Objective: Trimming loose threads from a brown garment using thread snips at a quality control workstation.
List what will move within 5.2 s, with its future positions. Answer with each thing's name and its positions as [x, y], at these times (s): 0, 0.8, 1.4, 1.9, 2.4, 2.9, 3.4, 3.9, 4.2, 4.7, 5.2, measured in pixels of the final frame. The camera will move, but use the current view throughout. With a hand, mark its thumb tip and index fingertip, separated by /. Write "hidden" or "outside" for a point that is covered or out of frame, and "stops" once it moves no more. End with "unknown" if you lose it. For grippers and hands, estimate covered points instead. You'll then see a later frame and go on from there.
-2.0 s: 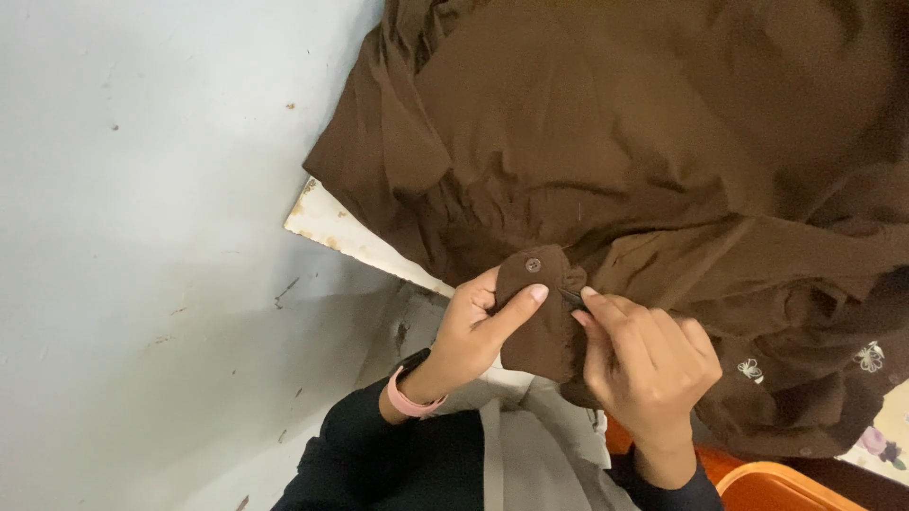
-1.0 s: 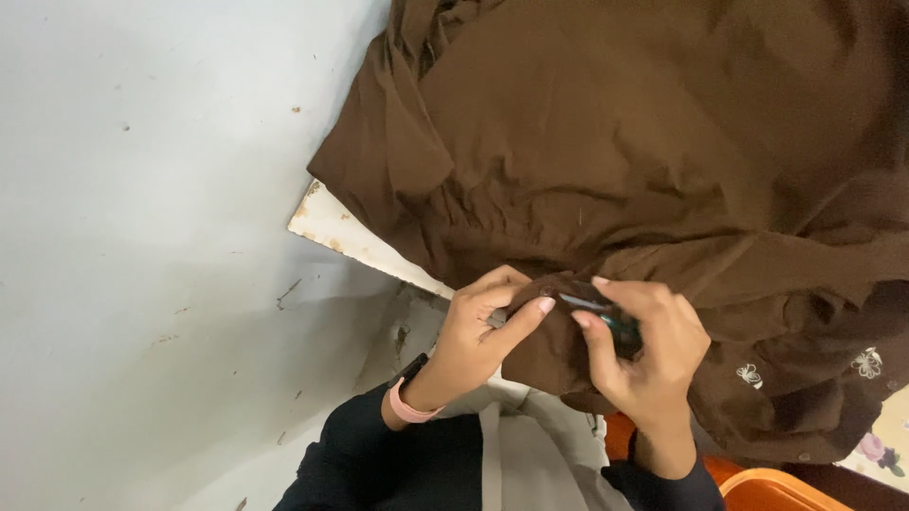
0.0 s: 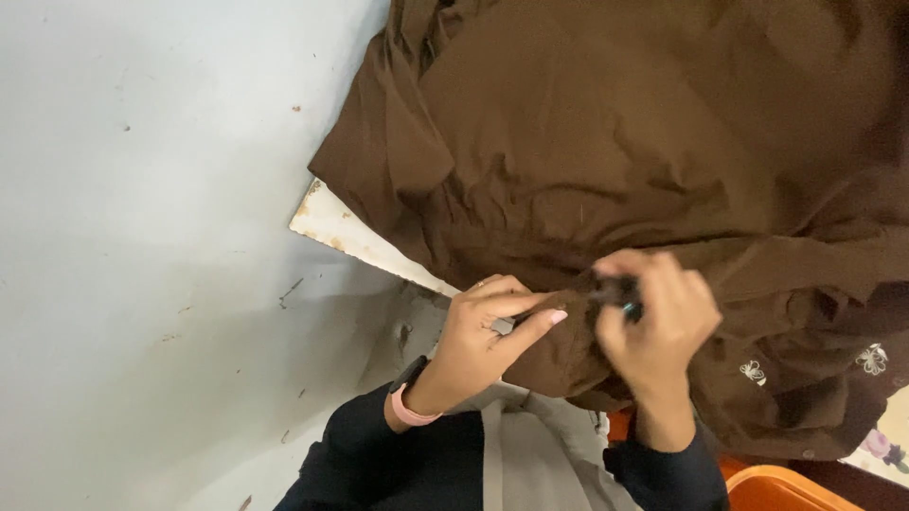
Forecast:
black and teal thread snips: [621, 297] [615, 309] [610, 309] [640, 302] [610, 314] [616, 327] [598, 326] [634, 319] [640, 353] [611, 344] [615, 333]
left hand: [559, 311]/[558, 301] [538, 293]/[523, 318] [545, 307]/[560, 305] [536, 303]/[548, 305] [542, 307]/[548, 290] [531, 307]/[530, 319] [537, 319]/[535, 325] [582, 486]/[580, 457] [521, 348]/[523, 339] [549, 307]/[552, 279] [525, 292]/[520, 278]
right hand: [619, 284]/[604, 272] [590, 303]/[602, 297] [590, 302]/[604, 300] [598, 302]/[617, 270] [557, 305]/[566, 281] [585, 324]/[609, 303] [580, 319]/[596, 317] [582, 310]/[589, 301] [580, 346]/[590, 337] [569, 295]/[574, 288] [579, 337]/[598, 318]

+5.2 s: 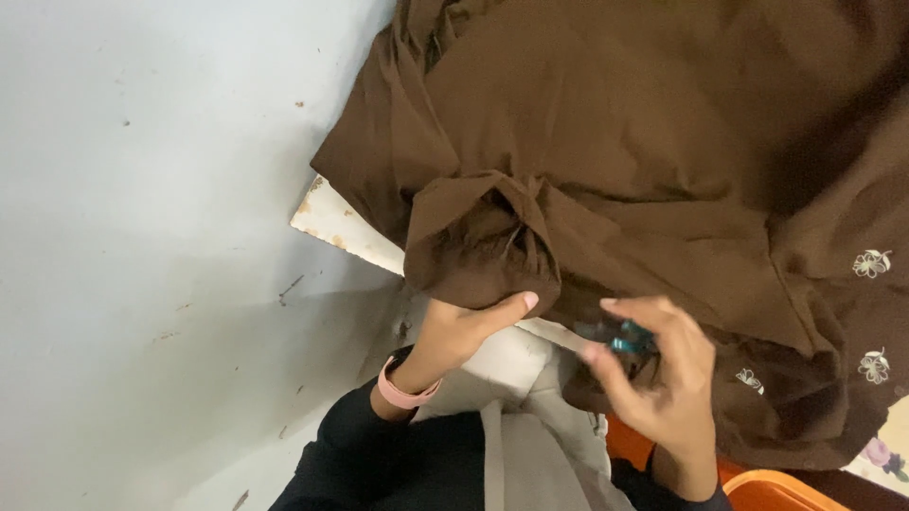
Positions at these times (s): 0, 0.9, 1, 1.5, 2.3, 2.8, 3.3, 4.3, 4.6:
black and teal thread snips: [621, 338] [595, 334] [589, 346] [579, 312] [581, 317] [601, 366] [602, 320] [654, 287] [587, 373]
left hand: [530, 294]/[525, 280] [546, 313]/[545, 303] [542, 304]/[534, 285] [537, 311]/[523, 325] [538, 311]/[536, 317] [528, 316]/[529, 298] [536, 315]/[542, 288] [458, 275]/[498, 266] [481, 285]/[520, 271]
right hand: [584, 341]/[603, 323] [597, 325]/[572, 306] [601, 342]/[571, 327] [566, 313]/[586, 304] [565, 310]/[582, 305] [582, 343]/[557, 345] [557, 281]/[566, 269] [630, 243]/[637, 242] [569, 316]/[568, 304]

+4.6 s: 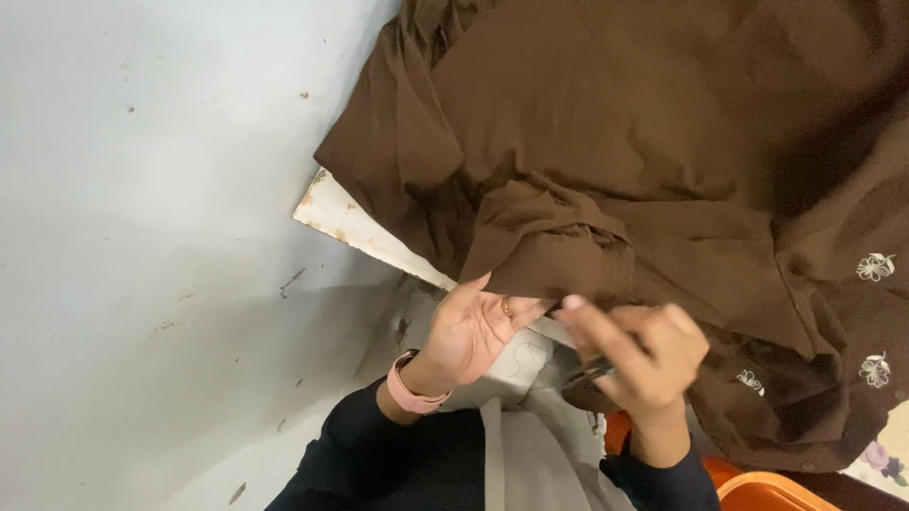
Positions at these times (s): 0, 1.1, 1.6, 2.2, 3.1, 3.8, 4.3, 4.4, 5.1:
black and teal thread snips: [591, 372] [567, 341] [642, 289] [624, 301] [609, 300] [616, 330] [629, 334] [630, 336] [613, 321]
left hand: [484, 283]/[524, 269] [510, 271]/[522, 233] [508, 279]/[508, 231] [509, 271]/[490, 219] [559, 304]/[558, 296] [531, 284]/[566, 306] [529, 285]/[568, 303] [546, 292]/[572, 304] [570, 298]/[566, 294]
right hand: [573, 314]/[573, 303] [548, 321]/[566, 294] [598, 256]/[604, 250] [573, 281]/[591, 258] [568, 288]/[576, 283] [581, 325]/[607, 329] [590, 328]/[619, 322] [580, 330]/[605, 309] [583, 315]/[600, 299]

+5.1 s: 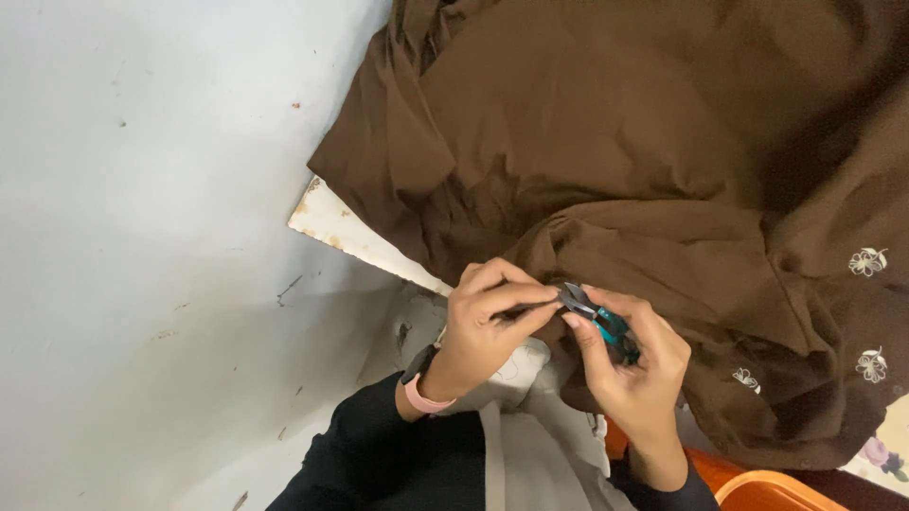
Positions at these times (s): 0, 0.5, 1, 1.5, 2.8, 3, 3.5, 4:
black and teal thread snips: [601, 321] [647, 313] [739, 358] [638, 292] [620, 307] [602, 325] [615, 331] [598, 313]
left hand: [558, 299]/[554, 295] [549, 296]/[544, 283] [507, 256]/[502, 212] [491, 255]/[505, 252] [510, 275]/[518, 288] [501, 276]/[511, 290] [509, 287]/[535, 297] [520, 289]/[543, 295]
right hand: [572, 316]/[587, 300] [624, 306]/[645, 290] [687, 323]/[704, 337] [580, 273]/[602, 249] [565, 290]/[593, 270] [560, 293]/[585, 282] [584, 327]/[619, 315] [567, 320]/[602, 288]

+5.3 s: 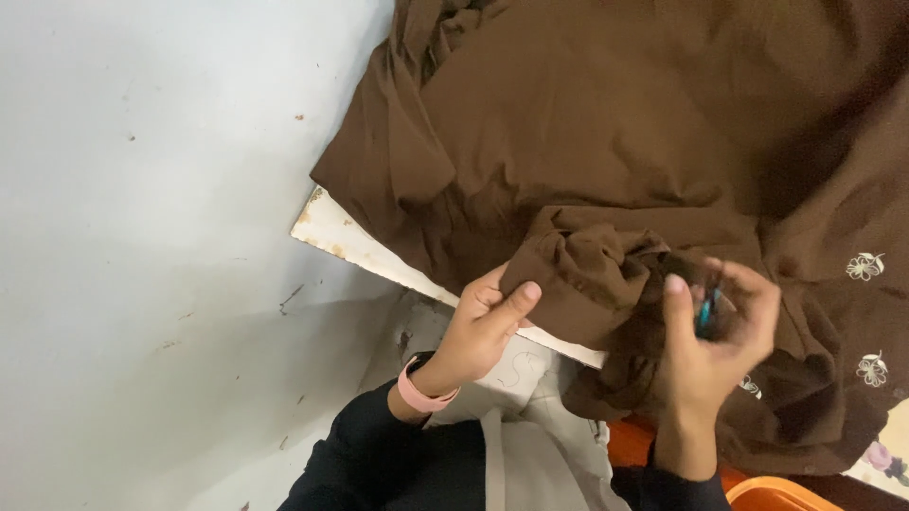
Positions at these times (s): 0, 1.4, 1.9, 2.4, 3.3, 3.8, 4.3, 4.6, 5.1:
black and teal thread snips: [706, 308] [668, 356] [641, 315] [625, 333] [619, 334] [624, 335] [611, 333] [607, 330] [614, 335]
left hand: [533, 285]/[552, 255] [589, 319]/[595, 311] [575, 300]/[576, 304] [572, 301]/[549, 323] [577, 312]/[583, 314] [575, 319]/[579, 296] [569, 318]/[575, 318] [566, 319]/[575, 312] [565, 316]/[572, 301]
right hand: [675, 276]/[707, 268] [624, 327]/[650, 304] [613, 300]/[640, 278] [596, 327]/[622, 312] [601, 319]/[619, 319] [604, 324]/[616, 320] [587, 324]/[609, 314] [593, 317]/[608, 317] [591, 327]/[600, 320]

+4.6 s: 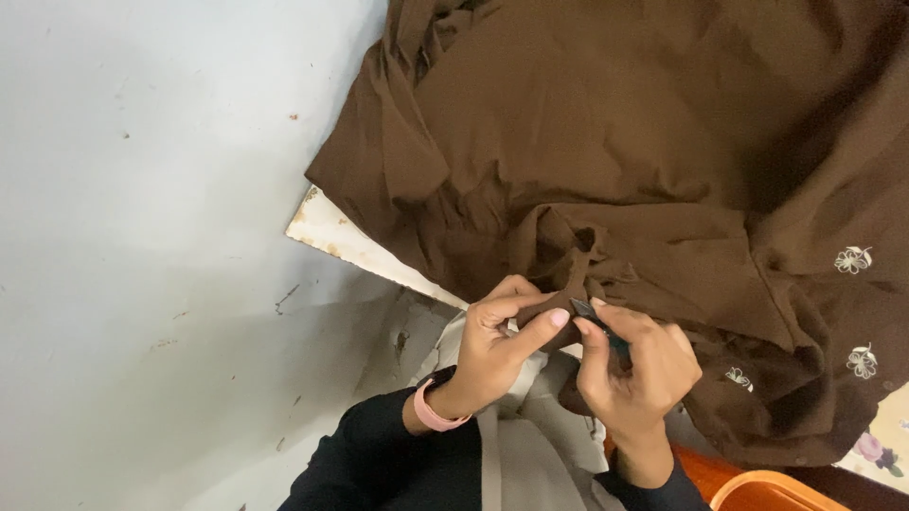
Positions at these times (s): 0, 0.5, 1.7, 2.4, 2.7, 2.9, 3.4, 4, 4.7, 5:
black and teal thread snips: [599, 325] [606, 330] [608, 367] [563, 358] [609, 372] [625, 344] [604, 316] [598, 324] [580, 345] [586, 351]
left hand: [560, 315]/[568, 308] [559, 312]/[565, 297] [511, 282]/[509, 295] [514, 300]/[526, 288] [524, 302]/[529, 288] [536, 315]/[550, 298] [528, 311]/[545, 298] [523, 313]/[518, 312] [521, 348]/[514, 353] [519, 358]/[509, 357]
right hand: [586, 313]/[601, 313] [584, 323]/[593, 315] [565, 331]/[581, 323] [571, 343]/[550, 313] [573, 341]/[570, 340] [577, 306]/[579, 297] [576, 313]/[602, 300] [575, 315]/[586, 313] [560, 343]/[575, 330] [562, 345]/[571, 342]

